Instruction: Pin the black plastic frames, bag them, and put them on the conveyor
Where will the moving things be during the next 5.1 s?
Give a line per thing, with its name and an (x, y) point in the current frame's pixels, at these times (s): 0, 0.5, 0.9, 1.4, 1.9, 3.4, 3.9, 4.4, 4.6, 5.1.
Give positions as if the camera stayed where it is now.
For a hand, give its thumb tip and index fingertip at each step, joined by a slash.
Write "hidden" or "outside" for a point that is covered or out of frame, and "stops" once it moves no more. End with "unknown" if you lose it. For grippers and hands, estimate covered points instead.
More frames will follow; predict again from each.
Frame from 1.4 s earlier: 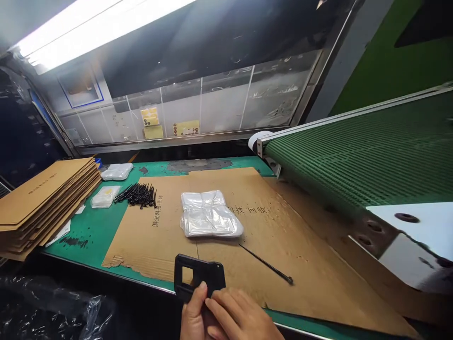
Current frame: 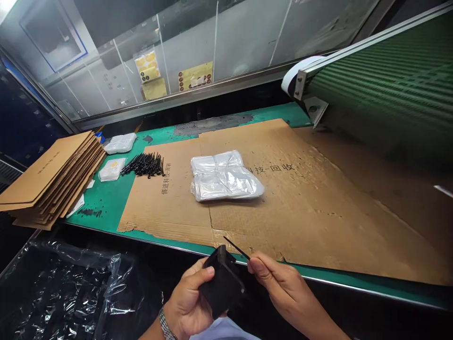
black plastic frame: (222, 280) (219, 289) (219, 292) (216, 289) (221, 312) (217, 277) (216, 300) (213, 290) (217, 294) (194, 286)
thin black pin tool: (244, 254) (233, 283) (230, 319) (232, 293) (241, 292) hidden (230, 286) (242, 287) (234, 283) (255, 234)
left hand: (214, 267)/(221, 264) (222, 275)/(220, 252) (226, 278)/(224, 256) (218, 266)/(215, 255) (223, 303)/(232, 284) (201, 246)/(216, 250) (220, 264)/(222, 261) (214, 260)/(211, 245) (214, 264)/(209, 247) (210, 259)/(226, 264)
right hand: (250, 258)/(253, 279) (244, 286)/(248, 308) (241, 312)/(254, 338) (245, 298)/(246, 319) (250, 290)/(259, 315) unknown

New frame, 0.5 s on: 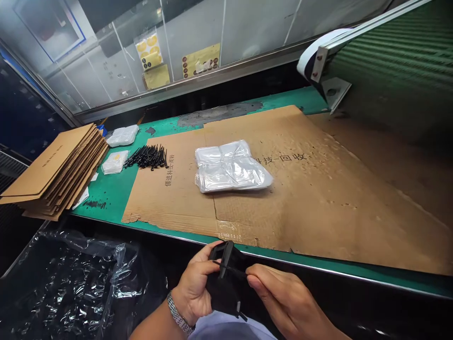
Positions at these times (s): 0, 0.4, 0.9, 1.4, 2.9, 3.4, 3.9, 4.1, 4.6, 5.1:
black plastic frame: (226, 279) (226, 281) (224, 279) (230, 302) (224, 266) (225, 289) (221, 279) (225, 283) (201, 275) (198, 260)
thin black pin tool: (239, 273) (236, 307) (237, 282) (248, 282) hidden (235, 276) (248, 277) (240, 272) (263, 224) (281, 213)
left hand: (227, 265)/(225, 243) (232, 268)/(230, 247) (224, 256)/(221, 245) (228, 291)/(238, 273) (206, 236)/(222, 240) (226, 254)/(227, 252) (220, 250)/(216, 235) (219, 254)/(214, 237) (215, 250)/(231, 255) (216, 251)/(222, 258)
right hand: (251, 276)/(254, 297) (246, 301)/(259, 326) (251, 287)/(252, 307) (257, 279)/(265, 304) unknown

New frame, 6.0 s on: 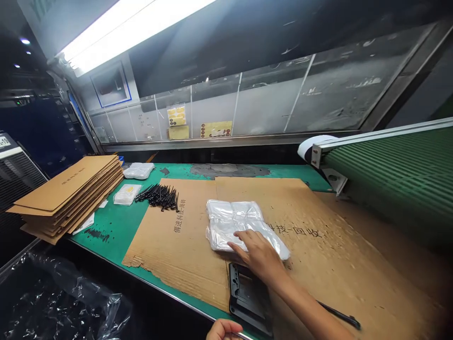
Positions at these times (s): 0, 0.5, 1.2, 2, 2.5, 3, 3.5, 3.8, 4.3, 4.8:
black plastic frame: (250, 299) (250, 299) (250, 299) (250, 299) (250, 299) (250, 299) (250, 299) (250, 299) (250, 299) (260, 302)
clear plastic bag: hidden hidden (238, 221) (243, 212) (252, 297) (256, 330) (280, 325) (256, 327) (246, 330) (203, 291)
right hand: (231, 241)/(233, 239) (231, 218)/(233, 223) (226, 220)/(233, 230) (250, 188)/(251, 203) (242, 269)/(252, 287) (262, 332)/outside outside (284, 320)/(284, 337) (237, 339)/(224, 330) (268, 302)/(269, 313)

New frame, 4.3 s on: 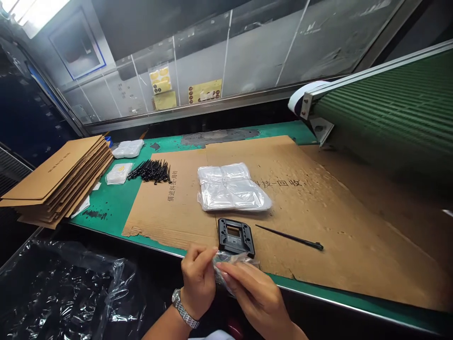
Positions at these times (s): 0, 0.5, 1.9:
black plastic frame: (236, 239) (245, 244) (222, 266)
clear plastic bag: (234, 267) (197, 245) (213, 235)
left hand: (209, 259)/(220, 251) (179, 230)/(182, 226) (204, 247)/(208, 236)
right hand: (226, 275)/(215, 271) (253, 244)/(255, 252) (231, 275)/(227, 270)

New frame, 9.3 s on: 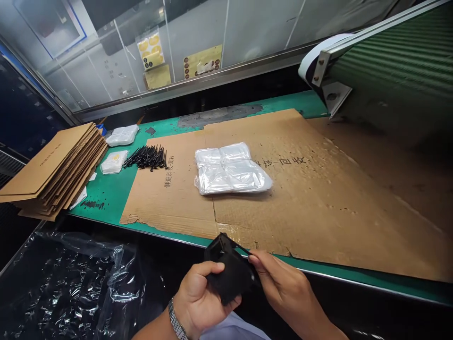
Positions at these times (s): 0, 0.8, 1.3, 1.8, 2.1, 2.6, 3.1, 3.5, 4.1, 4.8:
black plastic frame: (228, 269) (227, 284) (227, 290) (236, 322) (238, 332) (235, 329) (230, 321) (241, 286) (231, 288) (225, 286)
thin black pin tool: (246, 251) (242, 308) (244, 289) (255, 287) (249, 304) (250, 331) (247, 310) (245, 295) (242, 275) (246, 288)
left hand: (223, 265)/(228, 262) (225, 278)/(231, 265) (228, 276)/(227, 253) (240, 313)/(248, 288) (244, 323)/(253, 303) (234, 313)/(245, 297) (227, 299)/(239, 284) (238, 281)/(224, 238) (222, 254)/(224, 249) (220, 254)/(219, 249)
right hand: (256, 260)/(251, 268) (256, 308)/(261, 330) (258, 296)/(257, 317) (269, 292)/(277, 319) (263, 307)/(267, 334) (269, 332)/outside unknown

